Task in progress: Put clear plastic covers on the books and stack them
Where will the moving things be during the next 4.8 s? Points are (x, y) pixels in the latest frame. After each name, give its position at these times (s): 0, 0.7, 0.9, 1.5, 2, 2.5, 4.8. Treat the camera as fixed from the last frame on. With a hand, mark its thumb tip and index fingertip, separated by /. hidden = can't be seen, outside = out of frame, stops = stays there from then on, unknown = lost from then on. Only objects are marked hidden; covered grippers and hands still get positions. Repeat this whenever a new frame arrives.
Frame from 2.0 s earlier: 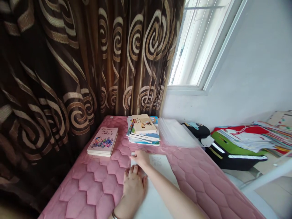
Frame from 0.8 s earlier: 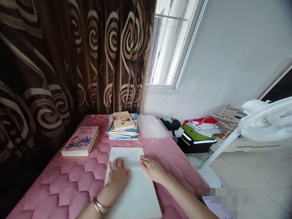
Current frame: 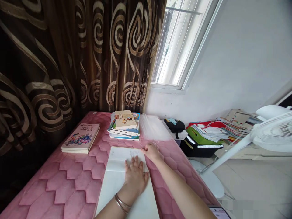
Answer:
cream illustrated paperback book: (126, 181) (126, 179) (127, 180) (126, 182) (127, 182) (127, 182) (140, 169)
clear plastic book cover: (128, 152) (127, 152) (127, 153) (127, 153) (127, 156) (127, 155) (127, 159)
left hand: (148, 172)/(143, 161) (146, 171)/(142, 161) (147, 171)/(142, 161) (146, 170)/(142, 161) (120, 155)/(121, 149) (120, 154)/(121, 147) (132, 156)/(125, 144)
right hand: (141, 149)/(145, 151) (142, 151)/(146, 153) (143, 159)/(147, 159) (144, 154)/(145, 156) (155, 195)/(154, 194) (149, 192)/(151, 201) unknown

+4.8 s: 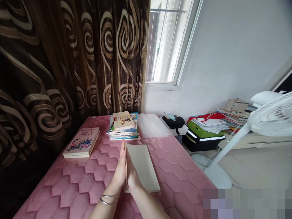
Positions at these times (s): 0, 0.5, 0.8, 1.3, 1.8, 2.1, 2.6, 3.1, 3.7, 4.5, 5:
cream illustrated paperback book: (139, 167) (139, 163) (140, 163) (139, 167) (138, 169) (133, 167) (132, 167) stops
clear plastic book cover: (127, 159) (137, 158) (139, 160) (138, 164) (137, 166) (133, 165) (132, 166) stops
left hand: (130, 155)/(124, 145) (138, 154)/(134, 145) (143, 158)/(137, 148) (148, 163)/(142, 152) (126, 165)/(125, 155) (116, 160)/(120, 150) (135, 154)/(135, 147) (126, 154)/(124, 146) (128, 183)/(129, 168) (124, 184)/(127, 169) (124, 183)/(125, 171)

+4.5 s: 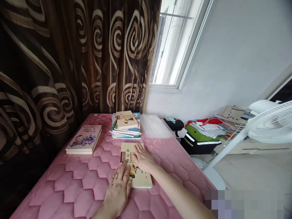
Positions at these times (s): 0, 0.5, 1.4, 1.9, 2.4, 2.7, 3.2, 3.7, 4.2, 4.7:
clear plastic book cover: (135, 164) (135, 164) (135, 164) (135, 164) (135, 164) (135, 162) (134, 162) (134, 165) (134, 168) (135, 170)
left hand: (128, 181)/(131, 166) (128, 180)/(128, 169) (126, 181)/(126, 172) (138, 176)/(138, 166) (142, 177)/(139, 164) (148, 184)/(143, 166) (145, 181)/(147, 167) (125, 164)/(128, 160) (108, 160)/(112, 155) (113, 163)/(117, 158)
right hand: (132, 155)/(134, 147) (124, 154)/(121, 147) (141, 165)/(143, 155) (145, 167)/(144, 159) (147, 166)/(143, 166) (146, 167)/(142, 165) (145, 164)/(142, 165) unknown

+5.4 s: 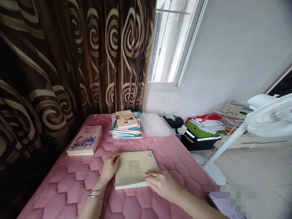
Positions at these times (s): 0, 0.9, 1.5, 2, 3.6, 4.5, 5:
clear plastic book cover: (136, 168) (136, 168) (136, 168) (131, 135) (134, 134) stops
left hand: (117, 157)/(121, 154) (118, 158)/(122, 154) (117, 157)/(121, 153) (118, 158)/(119, 154) (116, 153)/(120, 155) (118, 153)/(119, 153) (121, 137)/(120, 139)
right hand: (147, 179)/(144, 183) (143, 183)/(141, 184) (148, 179)/(139, 179) (140, 130)/(135, 132) (144, 169)/(140, 171) (130, 162)/(128, 153) (130, 164)/(127, 154)

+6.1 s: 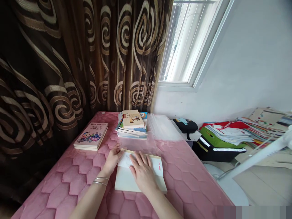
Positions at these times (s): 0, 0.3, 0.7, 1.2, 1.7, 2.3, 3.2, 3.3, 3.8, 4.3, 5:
left hand: (125, 150)/(123, 143) (126, 151)/(122, 143) (125, 150)/(121, 142) (125, 150)/(121, 142) (125, 150)/(121, 142) (125, 150)/(122, 142) (125, 150)/(121, 142) (125, 150)/(121, 142) (123, 150)/(120, 145) (124, 151)/(120, 145) (123, 149)/(121, 156)
right hand: (131, 165)/(129, 156) (139, 160)/(136, 153) (154, 151)/(158, 143) (152, 151)/(155, 145) (153, 150)/(154, 145) (153, 150)/(154, 146) (155, 151)/(159, 159) (155, 151)/(159, 160) (153, 153)/(155, 159) (153, 152)/(155, 157) (154, 151)/(155, 156)

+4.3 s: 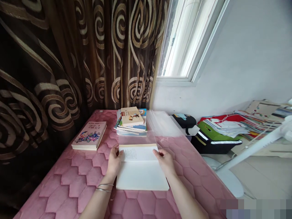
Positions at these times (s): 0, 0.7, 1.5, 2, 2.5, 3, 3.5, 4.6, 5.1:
left hand: (124, 150)/(120, 144) (123, 148)/(121, 155) (122, 147)/(121, 154) (123, 147)/(121, 155) (123, 147)/(121, 155) (122, 148)/(120, 156) (122, 150)/(119, 156) (123, 148)/(122, 153) (121, 149)/(120, 154)
right hand: (153, 149)/(155, 155) (154, 149)/(156, 153) (154, 148)/(157, 156) (155, 148)/(158, 157) (155, 148)/(157, 157) (154, 148)/(160, 157) (154, 149)/(161, 158) (155, 148)/(156, 154) (154, 148)/(157, 155)

